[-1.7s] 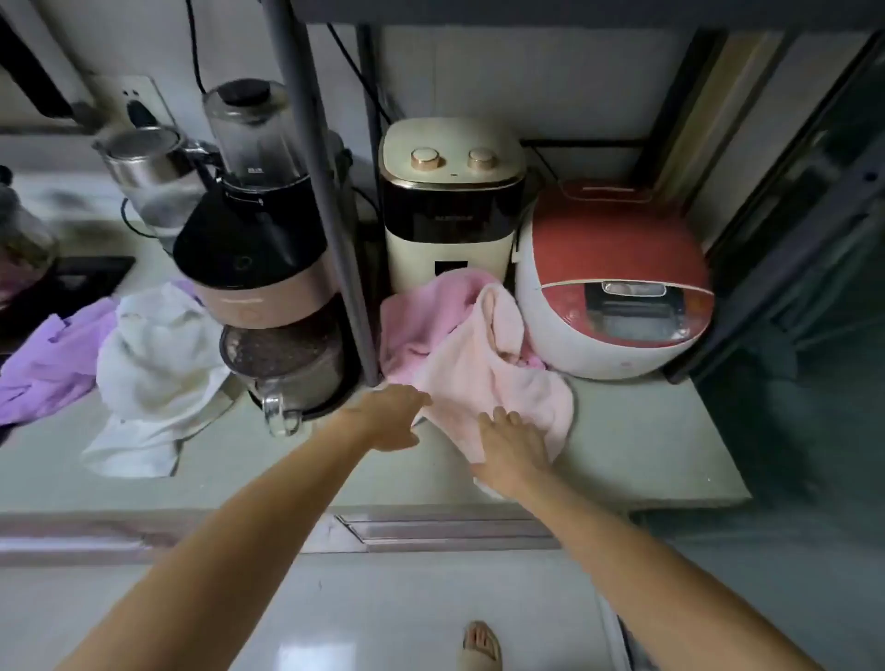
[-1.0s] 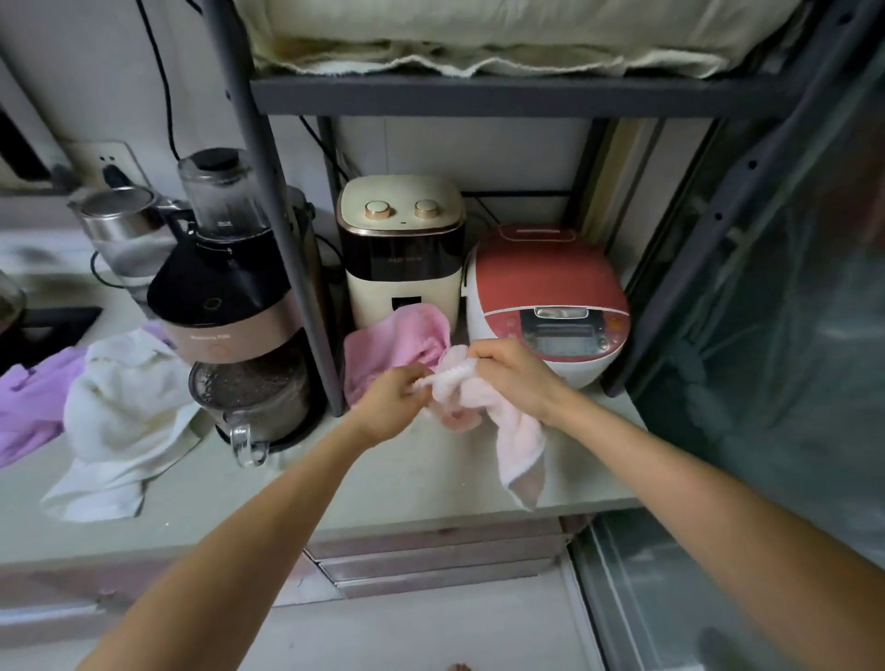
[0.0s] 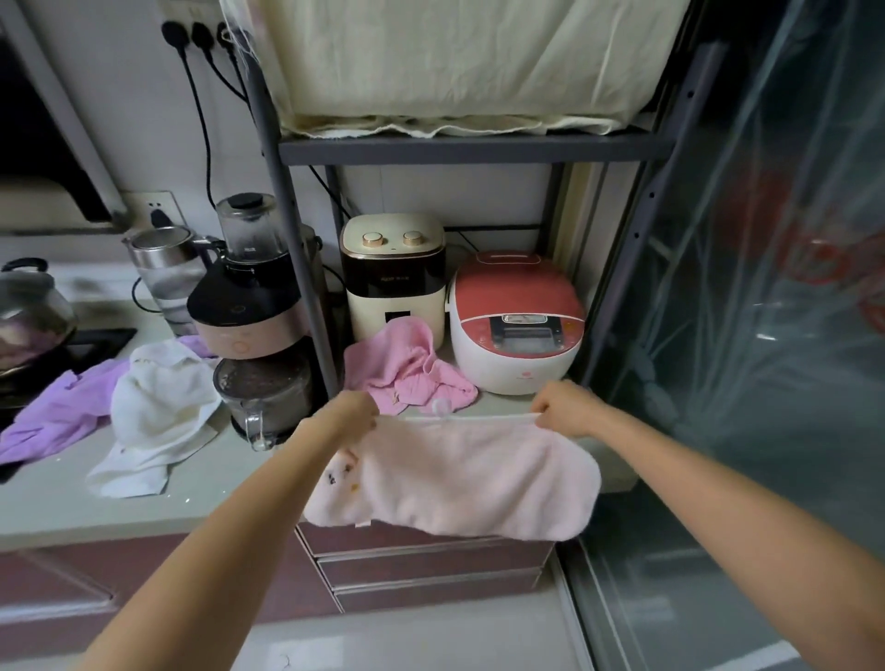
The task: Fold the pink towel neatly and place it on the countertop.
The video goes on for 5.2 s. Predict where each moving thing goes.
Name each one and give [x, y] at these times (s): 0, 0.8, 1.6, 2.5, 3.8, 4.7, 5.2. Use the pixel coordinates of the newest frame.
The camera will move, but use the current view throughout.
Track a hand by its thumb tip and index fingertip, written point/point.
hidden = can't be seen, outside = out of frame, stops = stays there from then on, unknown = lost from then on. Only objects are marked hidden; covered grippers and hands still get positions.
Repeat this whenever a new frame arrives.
pale pink embroidered towel: [456, 475] [433, 448] [431, 455] [443, 446] [396, 468] [370, 416] [361, 465]
left hand: [368, 423]/[366, 427] [366, 502]/[367, 496] [566, 485]/[543, 455] [519, 447]/[518, 463] [321, 489]/[324, 492] [315, 393]/[306, 402] [316, 437]/[318, 442]
right hand: [543, 421]/[550, 436] [502, 477]/[516, 497] [529, 420]/[539, 419] [519, 400]/[525, 408] [355, 418]/[340, 415] [411, 355]/[417, 358] [423, 404]/[419, 407]

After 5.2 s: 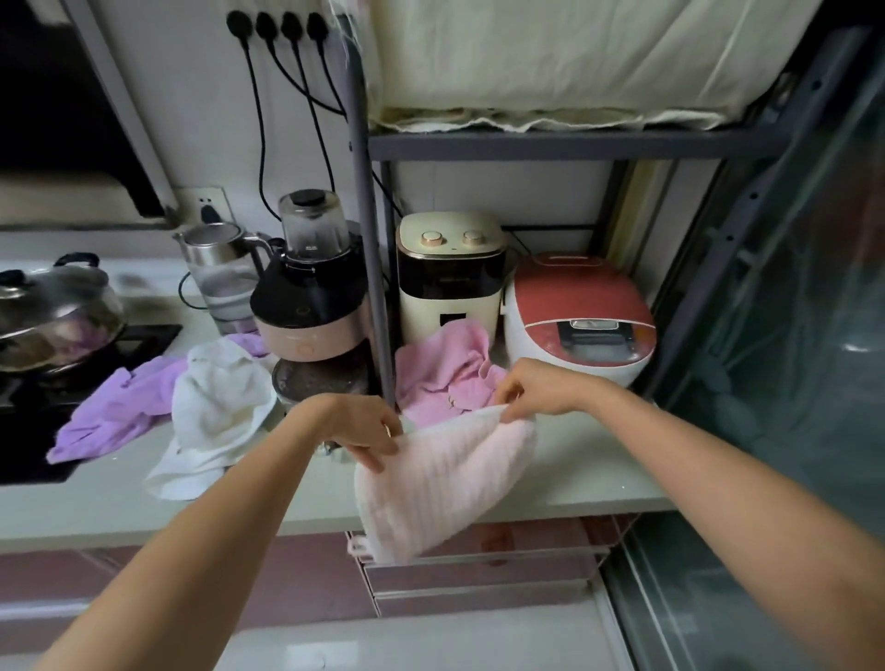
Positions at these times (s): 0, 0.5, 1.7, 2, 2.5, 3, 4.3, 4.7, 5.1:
pale pink embroidered towel: [442, 477] [460, 476] [454, 442] [454, 455] [455, 452] [465, 461] [450, 457] [453, 453] [446, 456]
left hand: [395, 447]/[397, 452] [407, 424]/[423, 418] [422, 452]/[433, 440] [424, 484]/[434, 467] [435, 483]/[428, 474] [471, 467]/[464, 443] [403, 425]/[403, 442] [402, 448]/[392, 437] [397, 454]/[391, 461]
right hand: [505, 415]/[500, 417] [513, 430]/[505, 417] [504, 456]/[494, 451] [529, 477]/[501, 467] [502, 449]/[504, 451] [497, 420]/[511, 424] [451, 465]/[455, 438] [458, 453]/[457, 431] [455, 461]/[451, 434]

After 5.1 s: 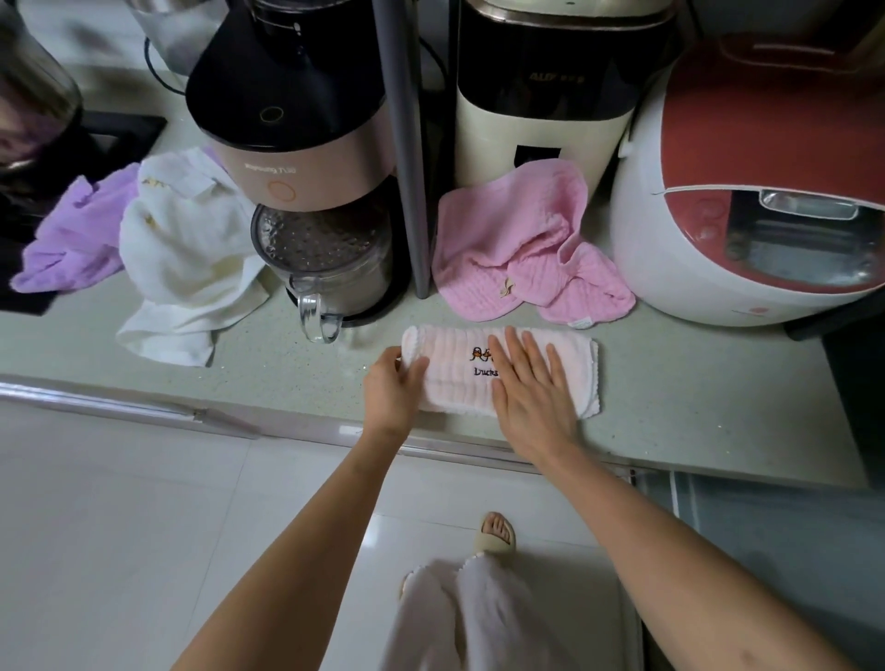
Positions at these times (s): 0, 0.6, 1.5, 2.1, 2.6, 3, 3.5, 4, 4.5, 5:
pale pink embroidered towel: [487, 371] [533, 374] [483, 319] [510, 450] [635, 414] [652, 395] [694, 397] [692, 384] [764, 415] [821, 437]
left hand: [421, 357]/[412, 365] [500, 358]/[492, 343] [513, 375]/[506, 303] [458, 453]/[472, 393] [575, 400]/[593, 381] [645, 320]/[588, 338] [682, 423]/[669, 343] [645, 368]/[677, 315] [734, 420]/[751, 375] [803, 425]/[809, 390]
right hand: [498, 379]/[498, 339] [561, 371]/[597, 367] [514, 316]/[499, 301] [553, 422]/[542, 391] [646, 379]/[667, 367] [682, 323]/[667, 337] [712, 329]/[691, 378] [712, 319]/[689, 334] [764, 343]/[764, 338] [875, 403]/[849, 409]

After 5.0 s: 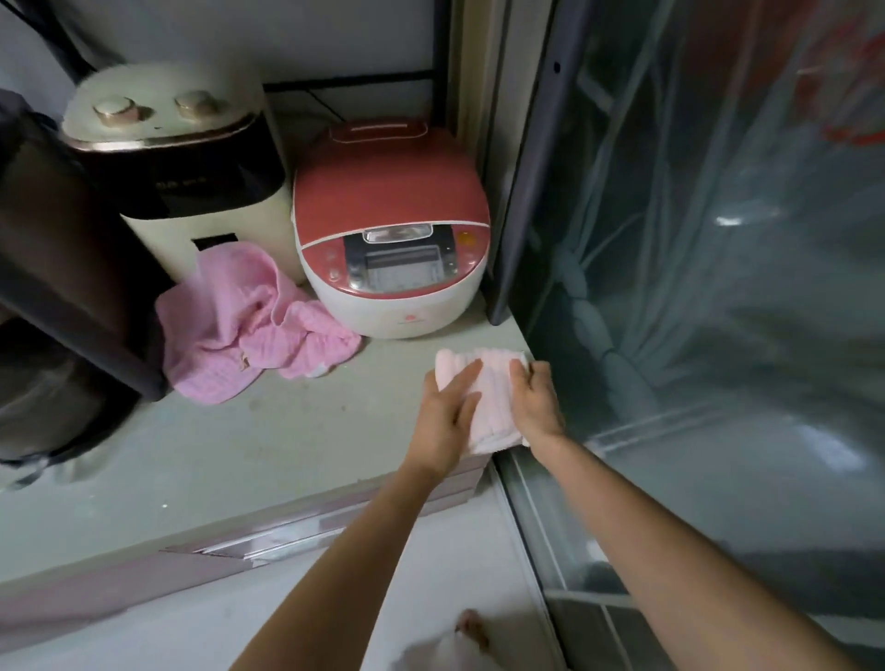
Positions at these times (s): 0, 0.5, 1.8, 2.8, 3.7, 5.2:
pale pink embroidered towel: [487, 398] [500, 384] stops
bright pink crinkled towel: [246, 322] [246, 322] [236, 323] [276, 467] [194, 422] [223, 456]
left hand: [471, 394]/[474, 365] [493, 382]/[473, 347] [177, 377]/[182, 344] [109, 498]/[77, 538] [74, 500]/[88, 488] [372, 380]/[378, 395]
right hand: [519, 358]/[521, 367] [503, 373]/[506, 340] [267, 341]/[277, 316] [297, 364]/[343, 355] [292, 451]/[295, 447] [391, 455]/[393, 472]

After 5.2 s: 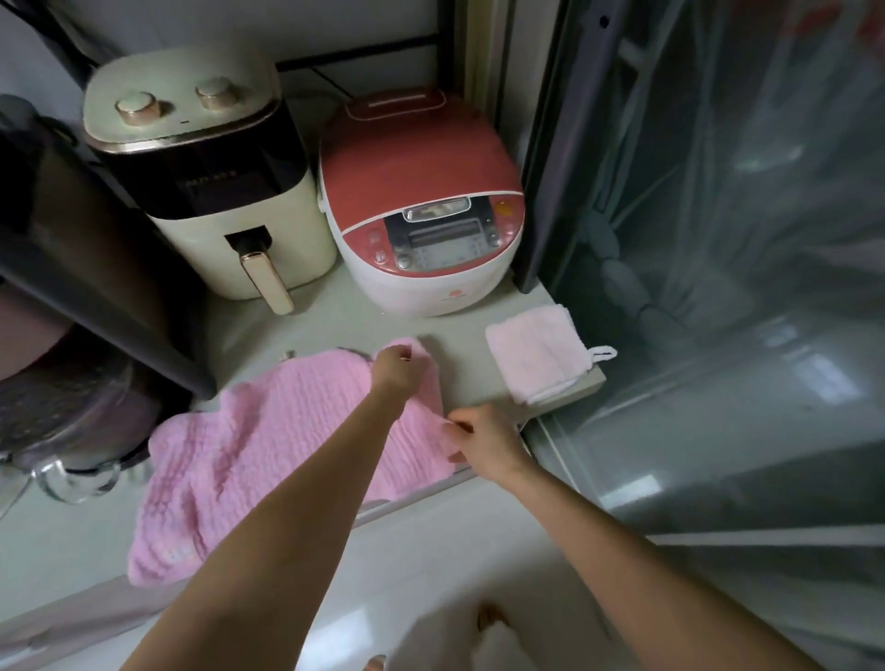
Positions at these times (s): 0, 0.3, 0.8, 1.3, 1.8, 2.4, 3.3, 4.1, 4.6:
bright pink crinkled towel: [283, 445] [305, 439] [269, 454] [248, 486] [282, 465] [246, 458] [193, 498] [256, 524] [302, 467]
left hand: [415, 358]/[425, 372] [437, 351]/[443, 340] [223, 437]/[219, 398] [175, 478]/[182, 475] [183, 461]/[184, 460] [133, 398]/[140, 404] [34, 424]/[25, 441] [125, 566]/[109, 572] [185, 468]/[221, 452]
right hand: [449, 428]/[457, 443] [476, 416]/[462, 406] [291, 487]/[292, 488] [247, 465]/[243, 475] [254, 405]/[249, 385] [248, 364]/[256, 350] [308, 415]/[327, 413] [370, 410]/[359, 409] [376, 358]/[356, 362]

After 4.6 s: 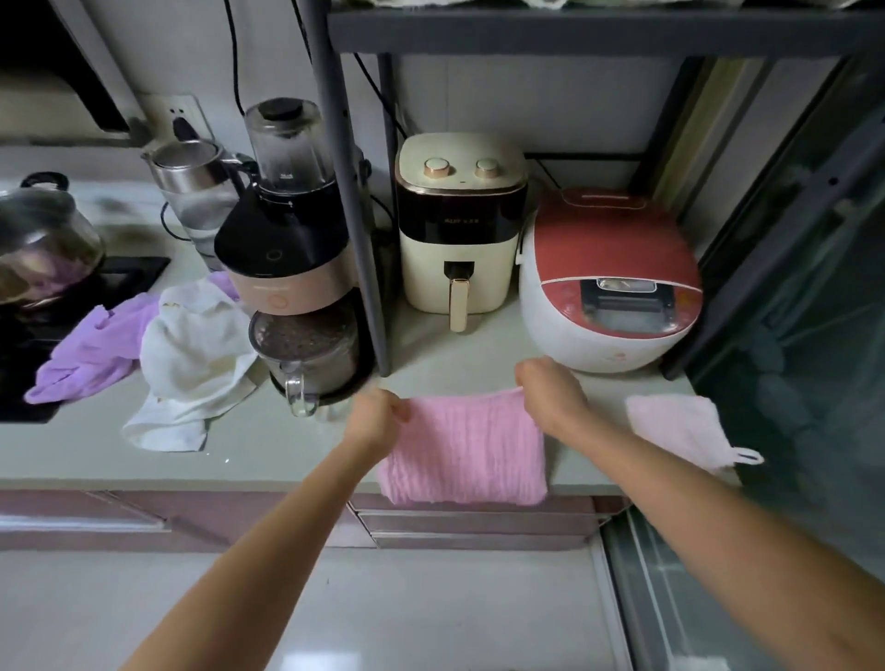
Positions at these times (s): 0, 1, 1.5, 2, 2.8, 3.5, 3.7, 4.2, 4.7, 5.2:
bright pink crinkled towel: [463, 448] [460, 430] [460, 432] [463, 431] [468, 435] [479, 459] [483, 448] [468, 432] stops
left hand: [382, 416]/[403, 415] [385, 440]/[388, 442] [376, 439]/[370, 440] [397, 473]/[388, 479] [398, 475]/[406, 474] [419, 518]/[416, 523] [408, 459]/[399, 488] [395, 416]/[396, 438] [390, 421]/[382, 435] [409, 418]/[405, 450]
right hand: [550, 383]/[530, 381] [512, 448]/[505, 436] [501, 461]/[490, 423] [556, 488]/[542, 458] [577, 497]/[531, 465] [568, 484]/[571, 498] [562, 435]/[578, 456] [527, 389]/[527, 392] [519, 396]/[544, 394] [522, 388]/[528, 400]

